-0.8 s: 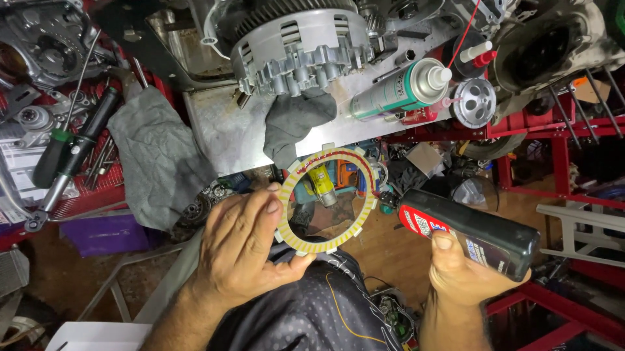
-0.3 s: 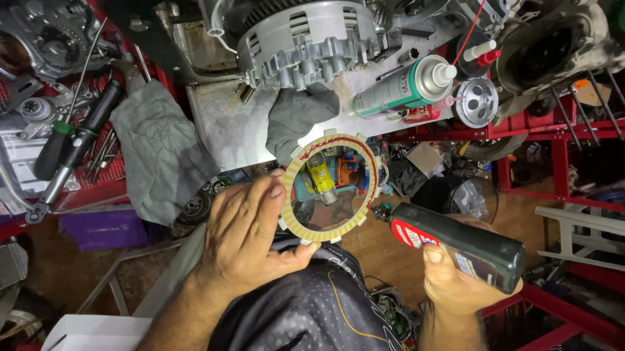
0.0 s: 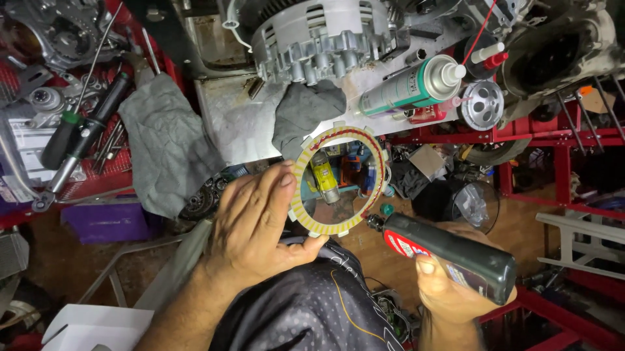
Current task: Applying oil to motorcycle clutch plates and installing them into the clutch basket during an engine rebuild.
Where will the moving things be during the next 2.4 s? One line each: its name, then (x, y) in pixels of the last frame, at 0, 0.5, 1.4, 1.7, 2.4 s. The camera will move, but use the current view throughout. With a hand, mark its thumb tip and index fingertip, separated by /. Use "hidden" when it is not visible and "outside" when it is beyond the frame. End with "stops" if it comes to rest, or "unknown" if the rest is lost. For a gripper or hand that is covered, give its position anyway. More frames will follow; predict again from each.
ring-shaped clutch friction plate: (338, 180) (339, 186) (347, 205) (352, 210) (354, 214)
black oil bottle with red label: (446, 257) (424, 273) (419, 259) (432, 246) (466, 216)
left hand: (328, 228)/(288, 181) (329, 227)/(295, 181) (334, 242)/(310, 198) (338, 251)/(318, 204) (343, 252)/(314, 202)
right hand: (422, 250)/(446, 242) (398, 270)/(425, 250) (389, 260)/(414, 233) (402, 243)/(433, 232) (441, 225)/(517, 215)

